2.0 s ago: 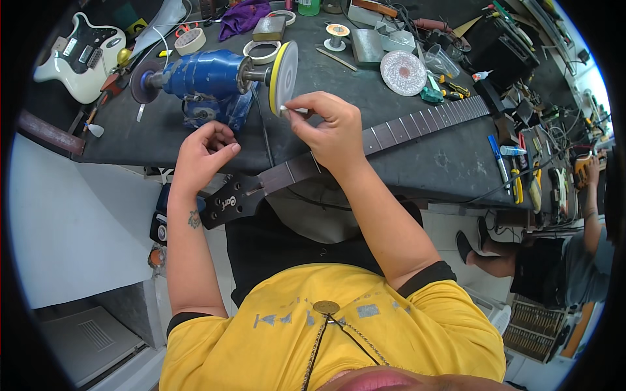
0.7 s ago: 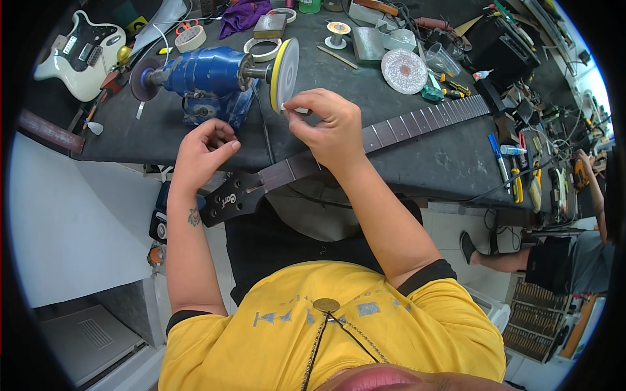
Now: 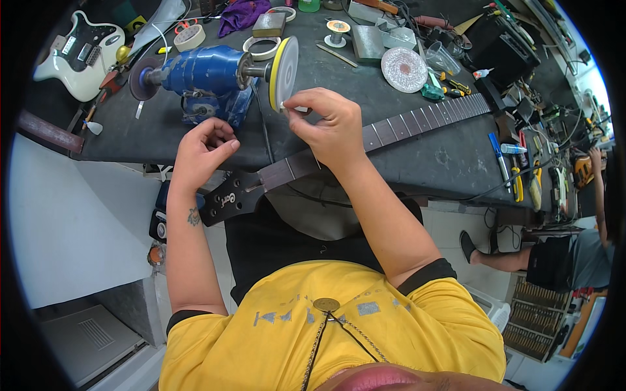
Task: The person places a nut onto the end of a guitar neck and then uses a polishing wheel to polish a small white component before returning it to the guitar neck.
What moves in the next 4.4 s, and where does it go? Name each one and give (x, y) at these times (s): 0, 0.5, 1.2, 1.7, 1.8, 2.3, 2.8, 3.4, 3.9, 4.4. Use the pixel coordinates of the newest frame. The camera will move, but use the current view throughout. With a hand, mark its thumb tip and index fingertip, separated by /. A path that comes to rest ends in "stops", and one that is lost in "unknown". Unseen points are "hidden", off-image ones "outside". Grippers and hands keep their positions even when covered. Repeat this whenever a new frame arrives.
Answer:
small white guitar nut: (294, 108) (295, 107) (289, 111) (285, 115) (283, 113) (288, 111) (293, 108) stops
left hand: (235, 145)/(231, 135) (236, 145)/(231, 135) (224, 144)/(220, 135) (221, 144)/(216, 136) (220, 145)/(217, 136) (226, 144)/(222, 136) (231, 145)/(227, 136) stops
right hand: (292, 113)/(290, 104) (292, 113)/(291, 104) (282, 115)/(284, 105) (278, 118)/(279, 109) (279, 117)/(280, 108) (281, 115)/(283, 107) (287, 114)/(287, 105) (290, 110)/(289, 103) stops

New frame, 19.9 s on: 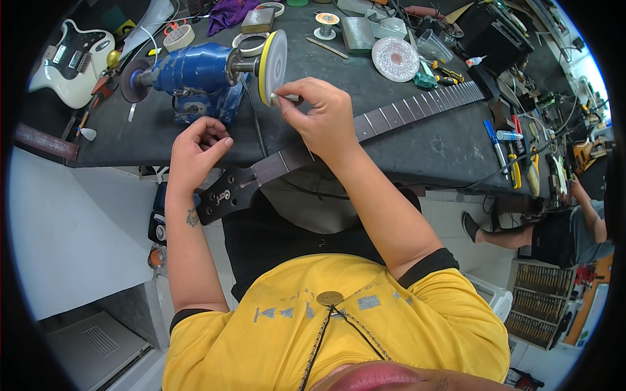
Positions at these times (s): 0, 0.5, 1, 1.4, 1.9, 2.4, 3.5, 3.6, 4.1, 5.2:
small white guitar nut: (285, 97) (309, 88) (301, 170) (283, 205) (278, 193) (289, 193) (251, 175) stops
left hand: (228, 142)/(223, 132) (224, 138)/(220, 131) (274, 181)/(278, 146) (273, 224)/(264, 164) (260, 198)/(268, 179) (287, 206)/(278, 191) (253, 188)/(247, 172) (252, 188)/(247, 172) (253, 192)/(248, 178) (254, 190)/(247, 179)
right hand: (281, 102)/(280, 94) (306, 95)/(306, 84) (302, 186)/(313, 159) (289, 232)/(291, 142) (287, 204)/(281, 187) (290, 187)/(284, 183) (332, 126)/(344, 115) (332, 126)/(344, 116) (330, 130)/(343, 119) (333, 128)/(347, 121)

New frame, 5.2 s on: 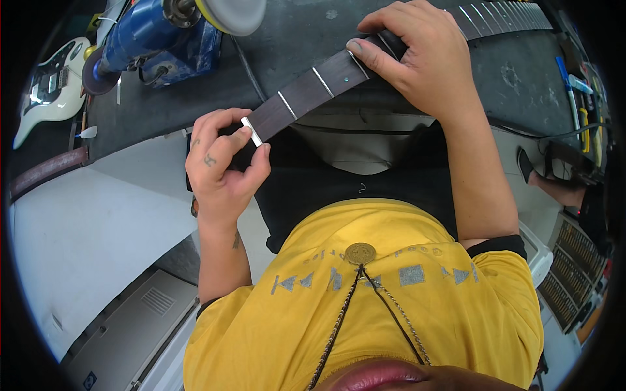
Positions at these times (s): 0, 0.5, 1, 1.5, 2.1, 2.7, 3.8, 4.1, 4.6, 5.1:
small white guitar nut: (251, 131) (251, 132) (252, 131) (251, 131) (251, 132) (263, 142) (247, 135) (284, 103) outside outside
left hand: (261, 143)/(246, 136) (261, 145)/(247, 138) (258, 148)/(246, 137) (262, 148)/(248, 139) (260, 148)/(248, 138) (269, 154)/(261, 135) (262, 146)/(224, 131) (298, 116)/(258, 99) (224, 104)/(212, 89) (227, 101)/(222, 84)

